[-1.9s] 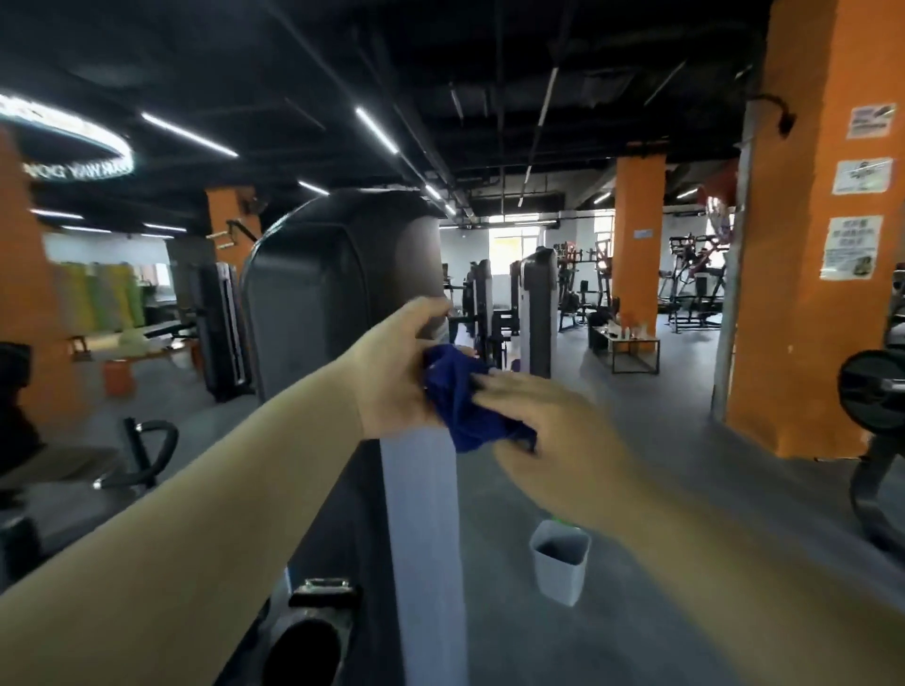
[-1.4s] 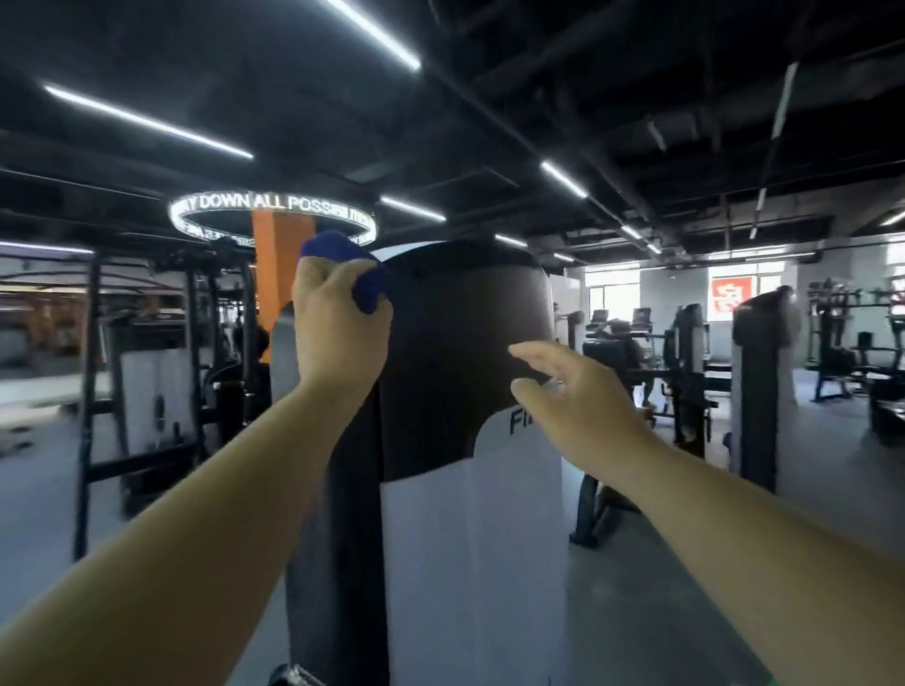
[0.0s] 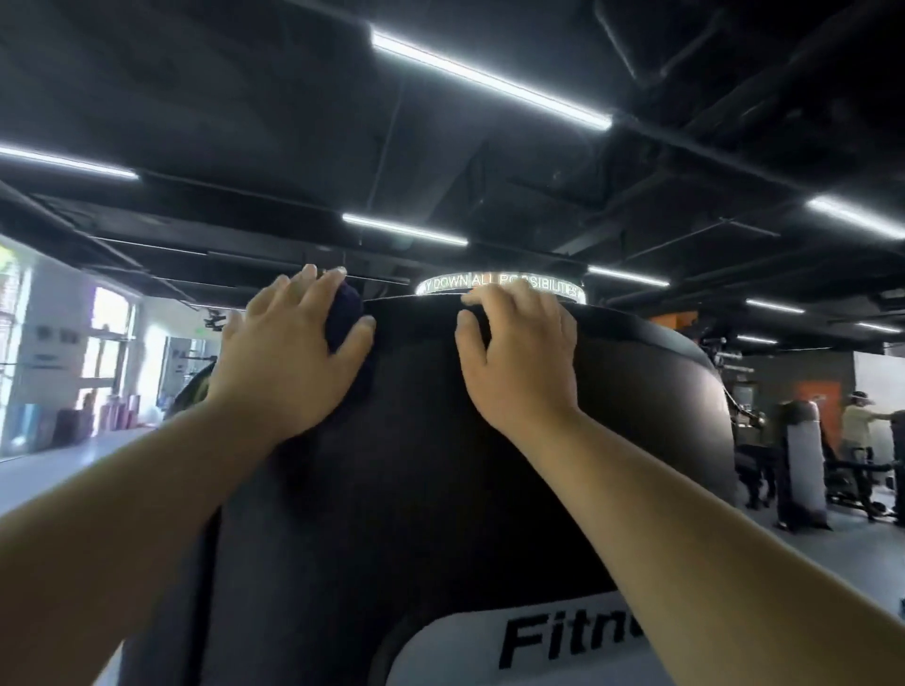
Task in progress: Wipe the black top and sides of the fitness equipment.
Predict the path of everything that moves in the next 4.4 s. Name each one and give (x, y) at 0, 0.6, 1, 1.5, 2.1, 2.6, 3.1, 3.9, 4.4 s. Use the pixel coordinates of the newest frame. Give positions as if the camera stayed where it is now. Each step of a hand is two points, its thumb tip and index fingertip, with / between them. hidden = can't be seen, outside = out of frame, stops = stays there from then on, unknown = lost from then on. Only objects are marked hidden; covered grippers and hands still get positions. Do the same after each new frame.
dark blue cloth: (341, 308) (378, 305) (404, 316) (428, 307) (523, 306) (640, 317) (664, 385) (653, 377) (690, 398)
left hand: (368, 321)/(340, 278) (405, 304)/(374, 267) (434, 340)/(395, 285) (456, 328)/(427, 279) (555, 314)/(507, 289) (684, 315)/(623, 297) (618, 300)/(586, 288) (592, 332)/(564, 302) (681, 366)/(652, 325)
right hand: (467, 317)/(468, 303) (478, 324)/(468, 299) (491, 323)/(471, 296) (490, 330)/(473, 296) (627, 318)/(604, 303) (696, 333)/(673, 312) (686, 378)/(658, 356) (660, 373)/(653, 327) (703, 395)/(689, 351)

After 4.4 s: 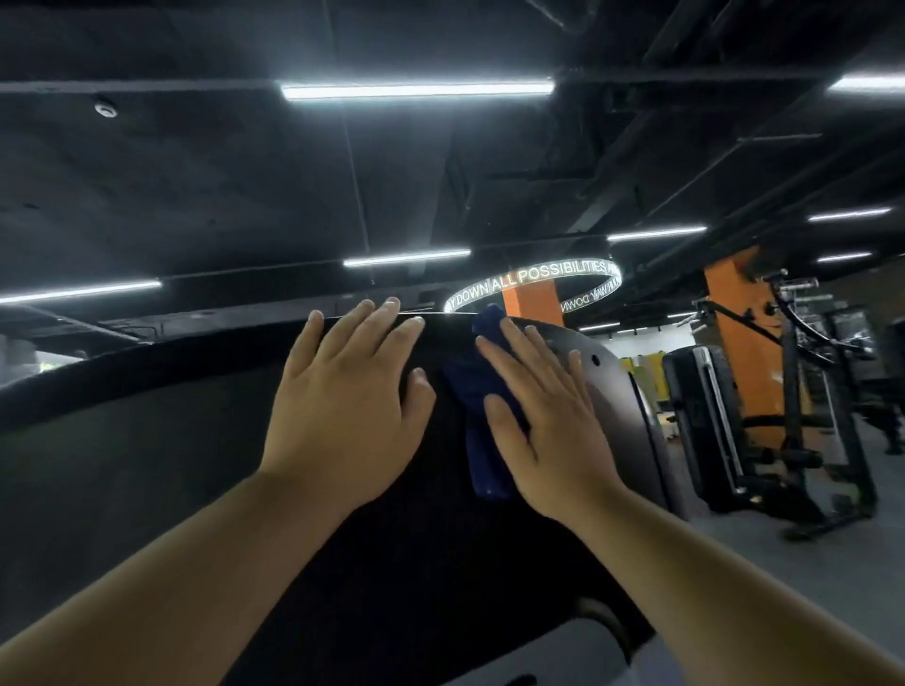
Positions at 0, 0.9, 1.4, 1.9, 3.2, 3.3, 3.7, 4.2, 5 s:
dark blue cloth: (484, 400) (607, 404) (628, 434) (646, 435) (684, 525) (678, 508) (664, 451) (654, 419) (649, 416)
left hand: (416, 368)/(409, 316) (541, 350)/(511, 319) (563, 386)/(555, 351) (575, 386)/(557, 347) (616, 439)/(602, 388) (615, 439)/(601, 389) (640, 438)/(614, 394) (651, 407)/(616, 369) (635, 416)/(611, 373)
right hand: (493, 394)/(478, 336) (612, 404)/(602, 353) (635, 433)/(631, 384) (652, 430)/(642, 383) (683, 535)/(668, 478) (675, 514)/(660, 461) (666, 454)/(650, 414) (657, 409)/(635, 373) (658, 404)/(624, 368)

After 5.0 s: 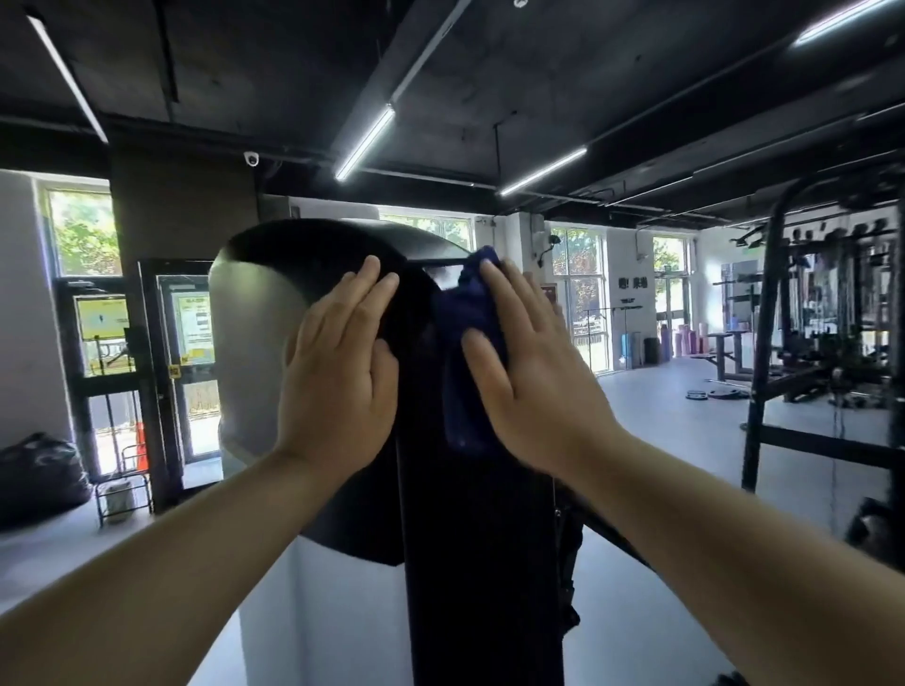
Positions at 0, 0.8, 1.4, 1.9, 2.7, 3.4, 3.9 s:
dark blue cloth: (464, 347) (521, 288) (511, 372) (512, 462) (502, 415) (491, 657) (476, 613)
left hand: (376, 341)/(387, 275) (518, 244)/(516, 231) (527, 391)/(525, 355) (533, 481)/(534, 443) (505, 429)/(511, 379) (537, 677)/(510, 599) (505, 634)/(495, 567)
right hand: (464, 330)/(479, 258) (557, 323)/(551, 309) (534, 400)/(535, 346) (540, 422)/(543, 360) (559, 470)/(545, 406) (558, 502)/(547, 445) (554, 504)/(544, 449)

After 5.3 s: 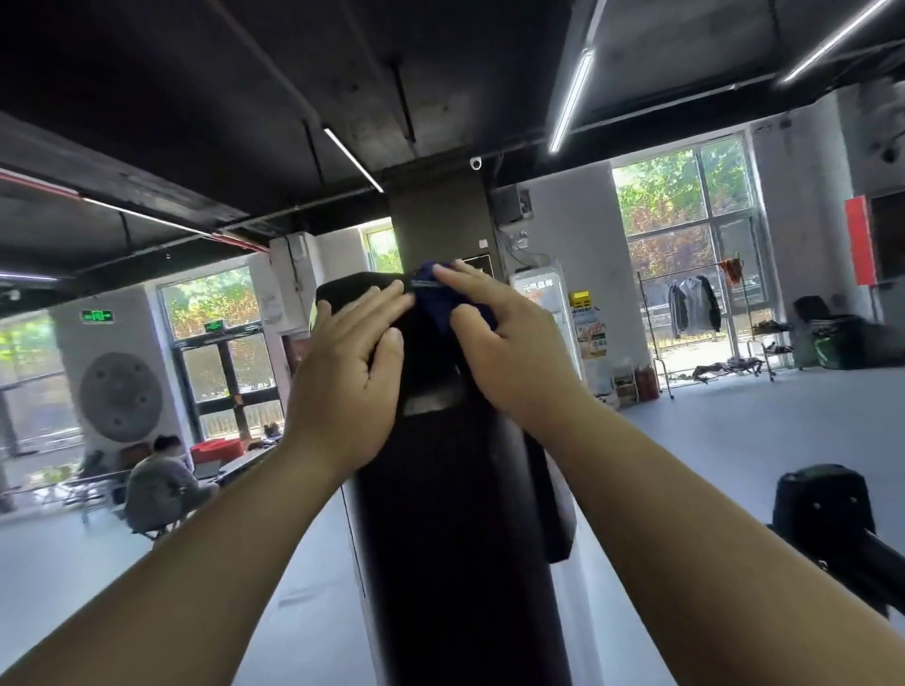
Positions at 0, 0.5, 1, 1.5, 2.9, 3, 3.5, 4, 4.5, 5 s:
dark blue cloth: (441, 297) (444, 293) (463, 285) (486, 291) (513, 408) (512, 422) (556, 515) (572, 549) (598, 660) outside
left hand: (388, 326)/(413, 287) (385, 312)/(420, 285) (418, 318)/(421, 290) (429, 323)/(441, 302) (442, 351)/(479, 333) (459, 369)/(493, 353) (513, 420)/(517, 387) (524, 440)/(532, 415) (533, 481)/(538, 437) (558, 561)/(560, 509)
right hand: (454, 307)/(427, 254) (435, 298)/(410, 267) (454, 282)/(433, 272) (486, 293)/(460, 280) (492, 441)/(494, 378) (490, 473)/(491, 409) (556, 517)/(564, 464) (572, 554)/(573, 507) (589, 656)/(603, 599) outside/(611, 668)

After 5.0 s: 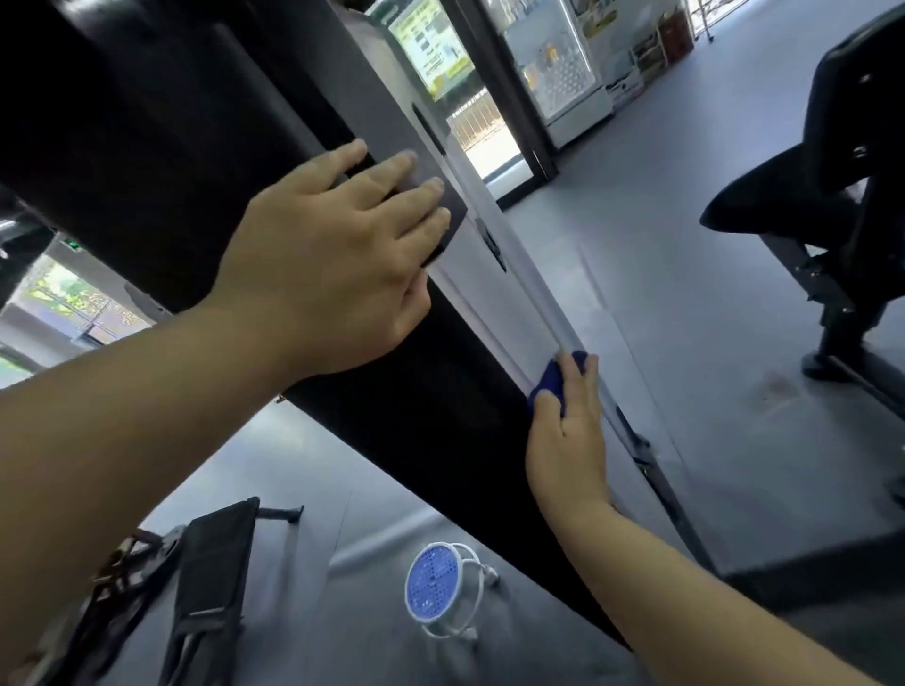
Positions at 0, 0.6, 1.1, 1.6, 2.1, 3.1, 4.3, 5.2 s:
dark blue cloth: (554, 382) (519, 353) (544, 384) (569, 415) (603, 460) (530, 517) (366, 477) (452, 536)
left hand: (427, 259)/(433, 201) (462, 283)/(460, 249) (465, 285)/(456, 269) (485, 350)/(472, 333) (492, 391)/(479, 375) (439, 533)/(463, 482) (357, 464)/(331, 435) (446, 525)/(436, 506)
right hand: (545, 389)/(560, 339) (513, 363)/(525, 298) (541, 400)/(552, 340) (565, 426)/(570, 381) (594, 457)/(584, 446) (515, 518)/(543, 468) (315, 412)/(315, 395) (394, 476)/(388, 454)

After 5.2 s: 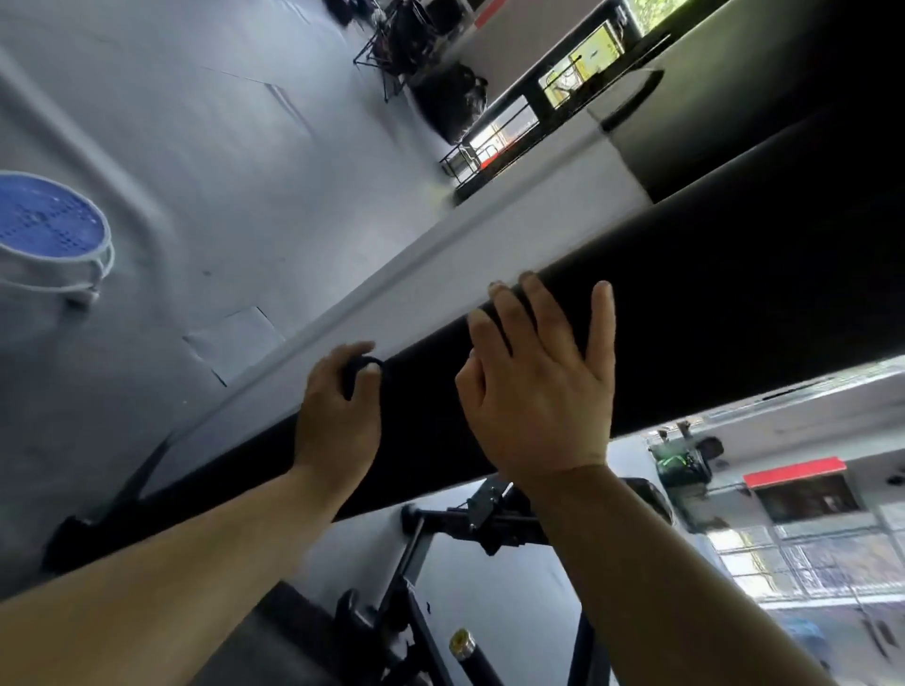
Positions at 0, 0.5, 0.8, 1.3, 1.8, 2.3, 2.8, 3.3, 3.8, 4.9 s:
dark blue cloth: (356, 372) (375, 355) (295, 394) (341, 371) (298, 415) (289, 416) (257, 453) (302, 470) (365, 456) (382, 453)
left hand: (372, 365)/(381, 342) (380, 351)/(393, 327) (307, 392)/(324, 387) (329, 358)/(346, 366) (299, 416)/(318, 393) (290, 425)/(313, 396) (255, 460)/(276, 430) (311, 495)/(326, 452) (365, 484)/(387, 443) (357, 453)/(412, 466)
right hand: (488, 338)/(493, 313) (468, 336)/(471, 325) (462, 340)/(463, 328) (426, 358)/(442, 329) (345, 440)/(365, 392) (334, 447)/(355, 400) (321, 472)/(324, 434) (382, 506)/(429, 500) (405, 511)/(442, 492) (340, 512)/(401, 506)

